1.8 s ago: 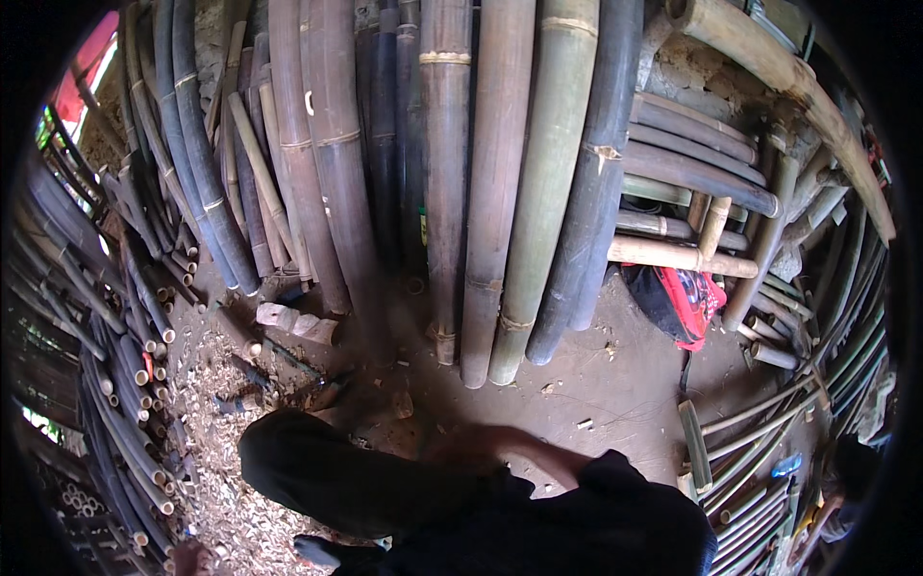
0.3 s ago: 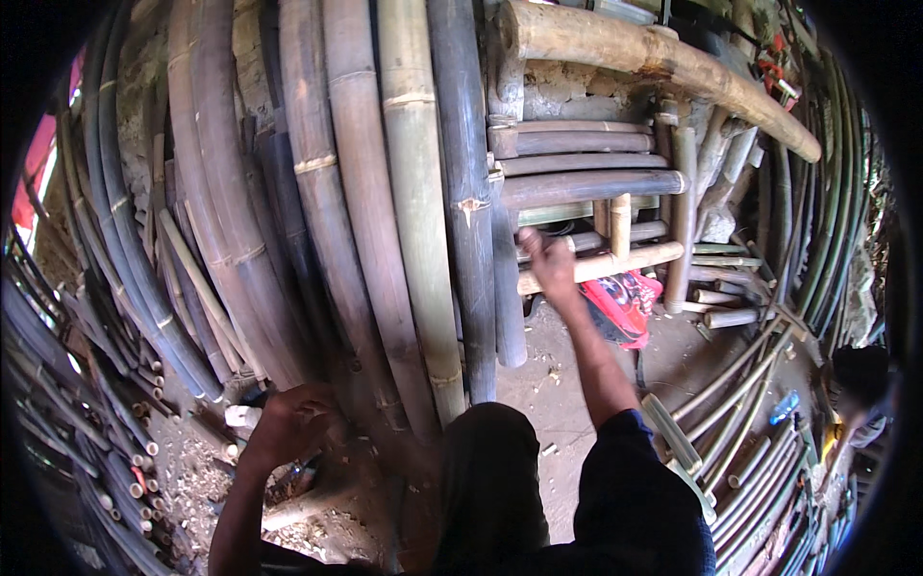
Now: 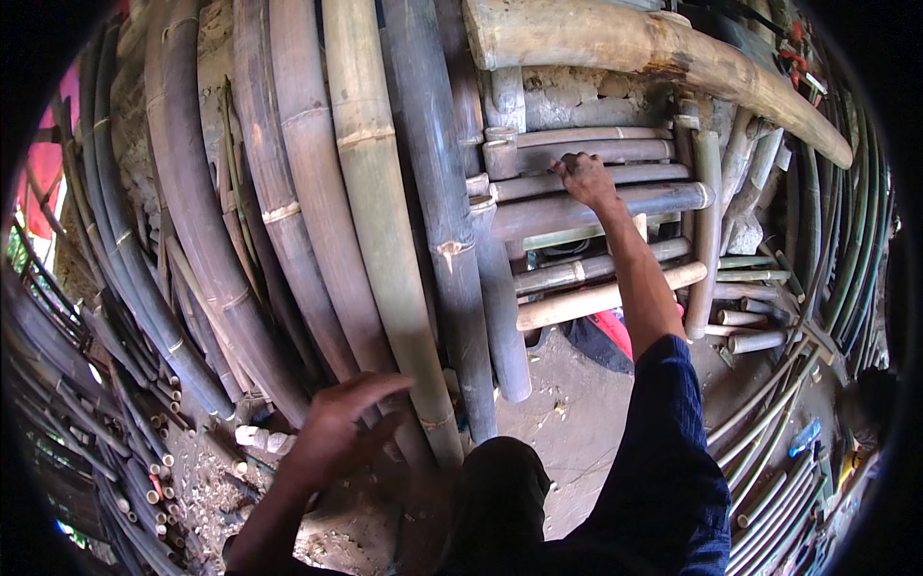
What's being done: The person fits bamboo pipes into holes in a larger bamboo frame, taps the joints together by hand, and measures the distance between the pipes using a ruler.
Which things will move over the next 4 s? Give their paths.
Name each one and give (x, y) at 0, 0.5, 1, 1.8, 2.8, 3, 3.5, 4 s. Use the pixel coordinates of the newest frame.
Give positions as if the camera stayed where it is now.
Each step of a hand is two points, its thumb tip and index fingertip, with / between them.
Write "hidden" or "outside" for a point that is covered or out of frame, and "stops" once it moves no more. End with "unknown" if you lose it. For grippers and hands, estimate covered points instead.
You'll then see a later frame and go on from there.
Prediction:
bamboo frame with thick dark rail and cream lower rail: (591, 210) (598, 217) (618, 238) (693, 258) (712, 280) (722, 290) (704, 280) (729, 331)
bamboo frame with slim gray rail and dark lower rail: (598, 177) (595, 182) (612, 201) (676, 228) (686, 244) (693, 251) (686, 240) (651, 294)
bamboo frame with gray rail and green lower rail: (598, 151) (598, 151) (598, 151) (600, 154) (640, 180) (649, 183) (655, 181) (699, 186)
left hand: (399, 419)/(409, 379) (516, 324)/(524, 276) (525, 223)/(489, 187) (580, 299)/(531, 245) (587, 316)/(545, 264) (586, 326)/(555, 279) (582, 310)/(549, 267) (597, 362)/(558, 318)
right hand: (551, 162)/(563, 164) (551, 177)/(560, 167) (579, 193)/(581, 184) (618, 127)/(617, 144) (631, 160)/(635, 165) (636, 163)/(637, 170) (659, 156)/(658, 152) (707, 161)/(696, 157)

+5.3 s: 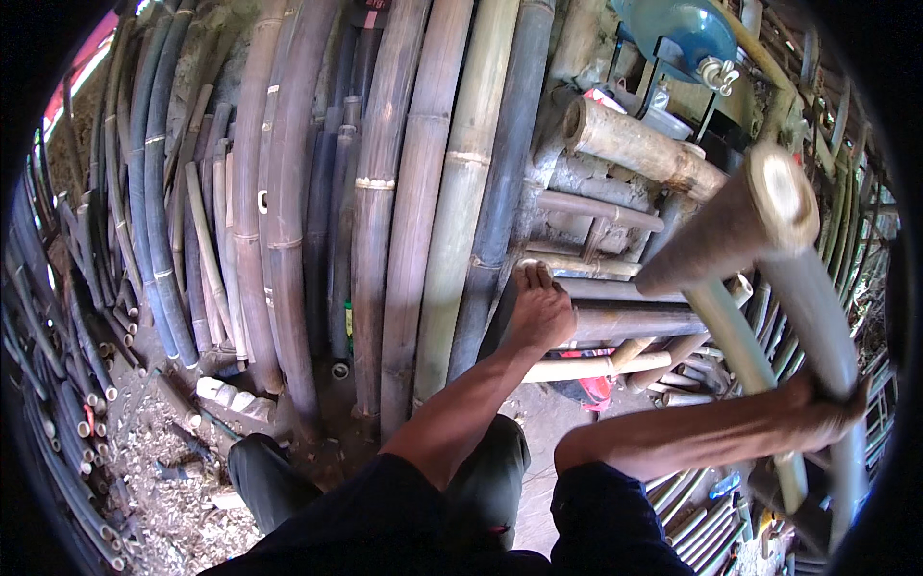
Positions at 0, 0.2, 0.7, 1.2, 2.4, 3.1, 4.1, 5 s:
bamboo frame with thick dark rail and cream lower rail: (627, 320) (619, 317) (627, 316) (628, 316) (594, 316) (602, 307) (622, 313) (650, 376)
bamboo frame with slim gray rail and dark lower rail: (613, 291) (624, 288) (626, 287) (635, 288) (598, 283) (597, 276) (619, 285) (650, 340)
bamboo frame with gray rail and green lower rail: (822, 338) (818, 442) (741, 441) (682, 387) (671, 338) (608, 346) (635, 353) (662, 414)
bamboo frame with brown rail and pale green lower rail: (601, 210) (601, 210) (601, 210) (601, 210) (598, 205) (597, 231) (632, 257) (682, 280)
left hand: (569, 306)/(546, 276) (569, 297)/(555, 276) (579, 285)/(556, 270) (580, 285)/(558, 271) (573, 351)/(562, 298) (567, 347)/(558, 301) (562, 350)/(561, 302) (575, 426)/(578, 371)

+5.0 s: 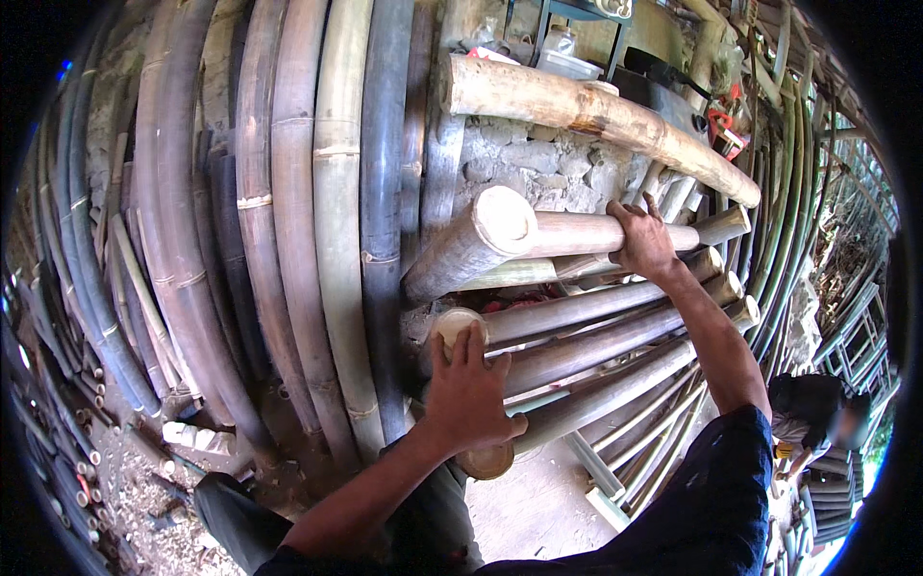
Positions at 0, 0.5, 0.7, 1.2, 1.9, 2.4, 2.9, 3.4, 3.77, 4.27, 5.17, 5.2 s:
bamboo frame with thick dark rail and cream lower rail: (591, 348) (593, 326) (592, 315) (575, 285) (563, 275) (555, 268) (562, 278) (559, 277) (547, 281) (536, 283) (529, 283) (527, 282)
bamboo frame with slim gray rail and dark lower rail: (584, 308) (572, 300) (567, 290) (542, 260) (494, 248) (536, 248) (539, 255) (539, 253) (523, 244) (518, 234) (536, 206) (533, 205)
bamboo frame with gray rail and green lower rail: (613, 389) (606, 375) (604, 361) (578, 326) (565, 306) (567, 303) (573, 315) (567, 317) (567, 320) (557, 322) (545, 325) (543, 325)
bamboo frame with brown rail and pale green lower rail: (613, 233) (668, 198) (740, 176) hidden (856, 300) (737, 387) (600, 386) (572, 358) (513, 364) stops
left hand: (513, 417)/(505, 356) (510, 381)/(496, 333) (511, 362)/(491, 318) (497, 315)/(483, 275) (480, 285)/(474, 257) (474, 283)/(470, 256) (481, 298)/(467, 263) (477, 302)/(466, 266) (482, 312)/(473, 275) (486, 324)/(476, 281) stops
right hand: (615, 255)/(612, 215) (689, 222)/(675, 159) (752, 207)/(740, 137) unknown

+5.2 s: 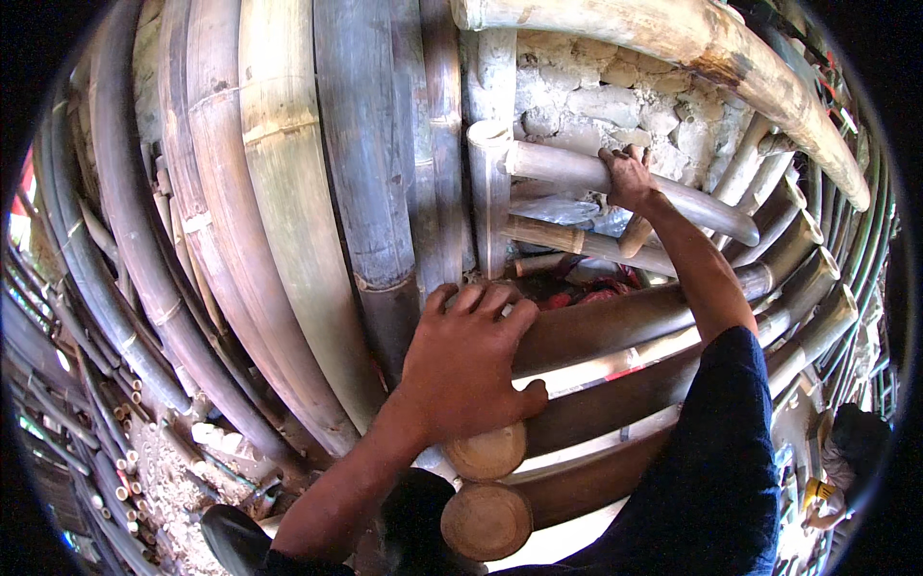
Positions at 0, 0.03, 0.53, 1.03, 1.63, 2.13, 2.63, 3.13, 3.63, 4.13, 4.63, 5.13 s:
bamboo frame with thick dark rail and cream lower rail: (613, 325) (610, 325) (604, 325) (602, 324) (599, 321) (557, 334) (574, 338) (678, 303) (656, 316) (632, 296) (630, 269) (634, 263)
bamboo frame with slim gray rail and dark lower rail: (620, 179) (617, 178) (608, 150) (606, 129) (604, 138) (580, 141) (605, 136) (577, 144) (552, 148) stops
bamboo frame with gray rail and green lower rail: (627, 400) (625, 400) (607, 412) (600, 414) (609, 406) (577, 419) (591, 427) (716, 358) (655, 381) (644, 432) (627, 409) (637, 411)
bamboo frame with brown rail and pale green lower rail: (606, 478) (606, 478) (606, 478) (606, 478) (606, 478) (606, 478) (606, 478) (606, 478) (606, 478) (606, 478) (617, 522) (624, 523)
left hand: (531, 385)/(525, 310) (530, 386)/(524, 309) (536, 389)/(525, 315) (534, 392)/(525, 318) (537, 390)/(536, 314) (531, 388)/(517, 321) (548, 394)/(545, 319) (537, 391)/(527, 317) (536, 356)/(534, 277) (555, 426)/(548, 335) (543, 549)/(538, 500) (565, 560)/(563, 513)
right hand: (612, 196)/(600, 160) (608, 193)/(596, 157) (603, 154)/(582, 125) (601, 132)/(578, 106) (623, 115)/(637, 110) (582, 120)/(575, 147) (578, 119)/(587, 121) (536, 129)/(549, 127) (705, 189)/(728, 174) (713, 251)/(701, 256) (722, 214)/(710, 210) (719, 213)/(706, 209)

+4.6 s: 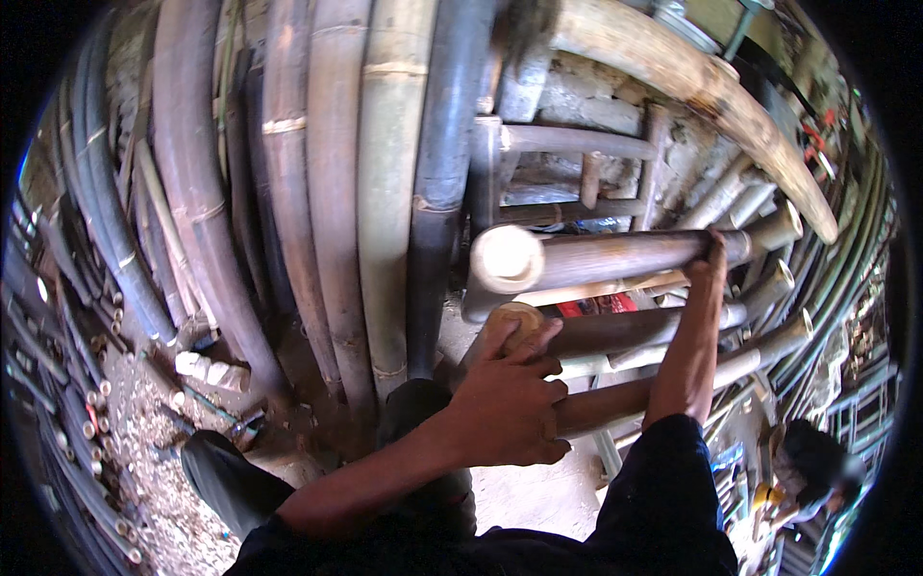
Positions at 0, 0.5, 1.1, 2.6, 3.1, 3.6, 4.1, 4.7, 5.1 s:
bamboo frame with thick dark rail and cream lower rail: (627, 255) (628, 249) (630, 233) (589, 162) (578, 176) stops
bamboo frame with gray rail and green lower rail: (627, 331) (633, 337) (636, 326) (634, 302) (648, 296) (648, 329) (669, 317) (749, 321) (551, 383)
bamboo frame with brown rail and pale green lower rail: (627, 402) (630, 406) (632, 390) (616, 362) (650, 350) (656, 369) (668, 372) (712, 376) hidden
left hand: (560, 442)/(557, 398) (577, 455)/(575, 413) (571, 442)/(566, 398) (559, 388)/(559, 355) (562, 358)/(579, 306) (570, 331)/(560, 300) (549, 418)/(571, 334) (499, 436)/(584, 303) unknown
right hand: (711, 225)/(701, 220) (709, 223)/(698, 218) (671, 202)/(661, 205) (608, 184)/(621, 180) (741, 355)/(746, 355) (730, 350)/(705, 329) (722, 335)/(700, 316) (767, 343)/(755, 309) unknown

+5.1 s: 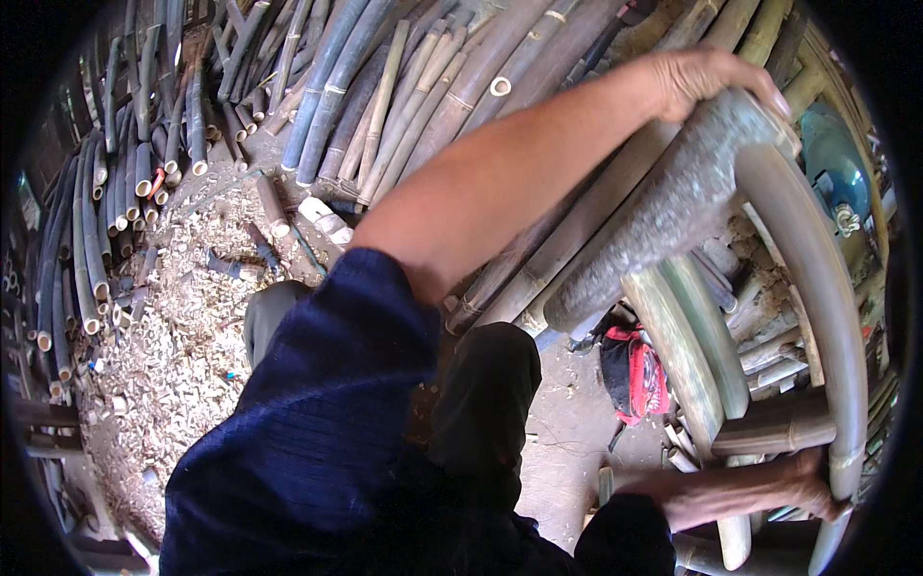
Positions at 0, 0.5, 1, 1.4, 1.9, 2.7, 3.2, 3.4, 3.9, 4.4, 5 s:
bamboo frame with gray rail and green lower rail: (707, 338) (544, 217) (153, 235) (51, 312) (50, 252) (100, 239) (90, 220) (77, 237) (80, 230) (74, 238) (118, 262)
bamboo frame with brown rail and pale green lower rail: (829, 302) (721, 42) (144, 10) hidden (75, 261) (122, 248) (106, 229) (95, 243) (96, 239) (90, 246) (159, 275)

